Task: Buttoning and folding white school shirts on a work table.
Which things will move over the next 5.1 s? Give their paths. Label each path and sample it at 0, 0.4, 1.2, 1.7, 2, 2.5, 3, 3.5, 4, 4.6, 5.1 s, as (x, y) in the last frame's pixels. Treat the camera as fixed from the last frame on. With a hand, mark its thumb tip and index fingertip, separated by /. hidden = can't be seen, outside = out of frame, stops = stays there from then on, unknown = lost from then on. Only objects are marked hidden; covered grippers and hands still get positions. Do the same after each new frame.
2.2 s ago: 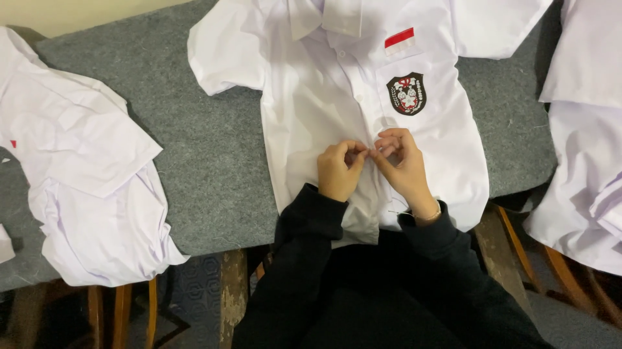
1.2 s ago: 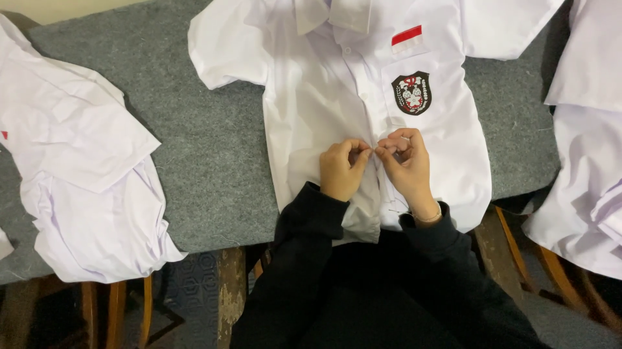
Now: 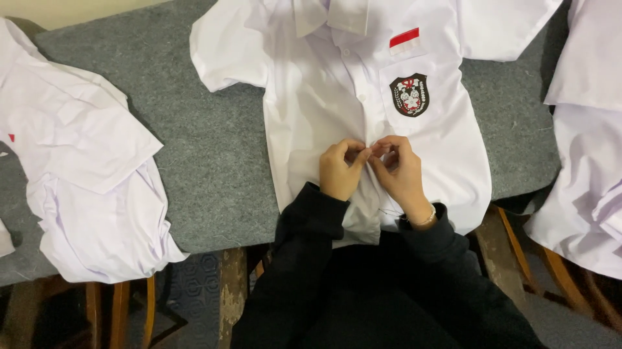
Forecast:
left hand: (373, 149)/(363, 148) (370, 146)/(363, 149) (362, 151)/(356, 145) (365, 148)/(365, 146) (364, 146)/(365, 142) (363, 144)/(366, 142) (361, 146)/(367, 143) (368, 156)/(369, 144) (366, 157)/(351, 151) (368, 155)/(352, 152) (368, 153)/(346, 145)
right hand: (371, 157)/(381, 143) (369, 157)/(379, 145) (370, 151)/(378, 146) (370, 153)/(376, 147) (371, 153)/(376, 145) (372, 152)/(377, 147) (373, 152)/(377, 148) (372, 147)/(376, 144) (370, 143)/(372, 141) (373, 140)/(373, 142) (373, 139)/(373, 142)

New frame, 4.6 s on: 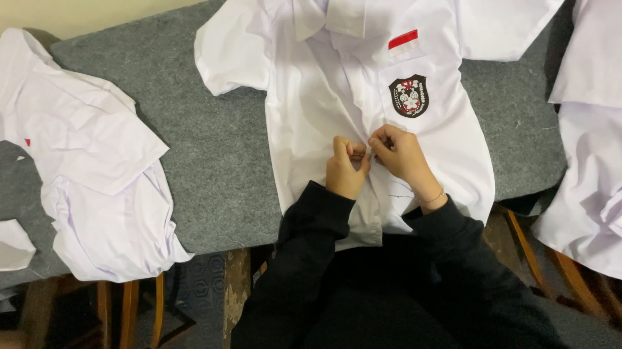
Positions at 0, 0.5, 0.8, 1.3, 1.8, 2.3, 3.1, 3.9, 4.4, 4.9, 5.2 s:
left hand: (369, 156)/(352, 153) (368, 154)/(346, 146) (367, 154)/(347, 149) (367, 153)/(350, 150) (367, 153)/(349, 147) (363, 150)/(346, 140) (357, 145)/(344, 123) (364, 112)/(352, 107) (349, 79)/(339, 79) (352, 63)/(343, 57) (352, 39)/(331, 37)
right hand: (373, 141)/(373, 143) (373, 139)/(373, 143) (373, 140)/(372, 143) (373, 141)/(373, 143) (371, 141)/(368, 144) (370, 150)/(369, 143) (373, 202)/(383, 182) (393, 229)/(383, 206) (383, 242)/(392, 217) (365, 245)/(369, 216) (365, 225)/(376, 194)

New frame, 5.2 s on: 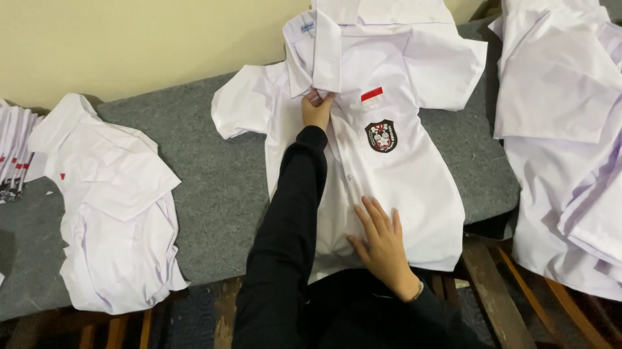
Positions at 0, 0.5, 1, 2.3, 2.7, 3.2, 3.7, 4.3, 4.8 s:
white school shirt with badge: (351, 146) (349, 138) (348, 141) (344, 142) (355, 121) (343, 111) stops
left hand: (332, 93)/(317, 93) (320, 67)/(310, 65) (329, 80)/(306, 73) (280, 167)/(267, 173) (240, 115)/(242, 124) (259, 104)/(253, 110) (346, 143)/(344, 140) (360, 148)/(355, 146) (369, 174)/(359, 165)
right hand: (349, 237)/(355, 206) (348, 236)/(354, 205) (354, 236)/(358, 207) (412, 143)/(430, 141) (455, 76)/(460, 92) (410, 73)/(418, 77) (342, 138)/(360, 136) (363, 117)/(362, 127) (361, 106)/(363, 112)

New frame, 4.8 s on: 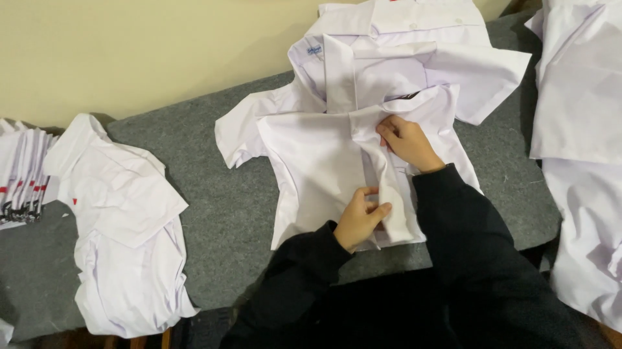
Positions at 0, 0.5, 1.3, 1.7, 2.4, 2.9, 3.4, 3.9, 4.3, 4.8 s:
left hand: (389, 205)/(377, 191) (397, 236)/(393, 229) (344, 164)/(343, 172) (355, 138)/(352, 142) (346, 141)/(347, 139) (359, 150)/(355, 130) (366, 173)/(353, 130) (365, 173)/(354, 126) (350, 157)/(343, 147) (367, 188)/(365, 182)
right hand: (379, 127)/(381, 132) (375, 135)/(382, 134) (380, 157)/(381, 147) (397, 248)/(390, 239) (401, 247)/(400, 243) (420, 234)/(422, 238) (377, 259)/(377, 254) (362, 204)/(376, 196) (371, 186)/(379, 190) (374, 189)/(383, 192)

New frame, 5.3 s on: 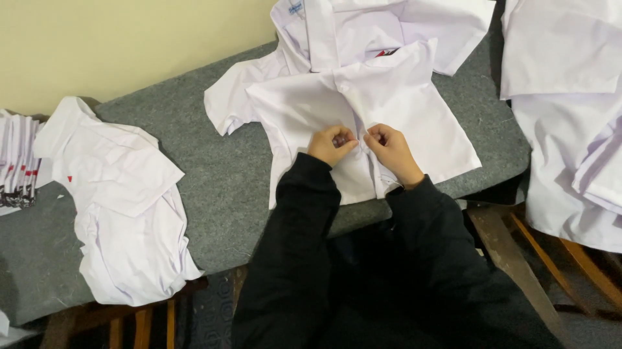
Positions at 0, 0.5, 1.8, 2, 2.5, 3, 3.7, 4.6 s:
right hand: (365, 136)/(365, 137) (363, 132)/(361, 136) (357, 139)/(356, 140) (359, 138)/(356, 140) (358, 138)/(354, 140) (352, 141)/(352, 142) (358, 137)/(367, 130) (350, 149)/(362, 140)

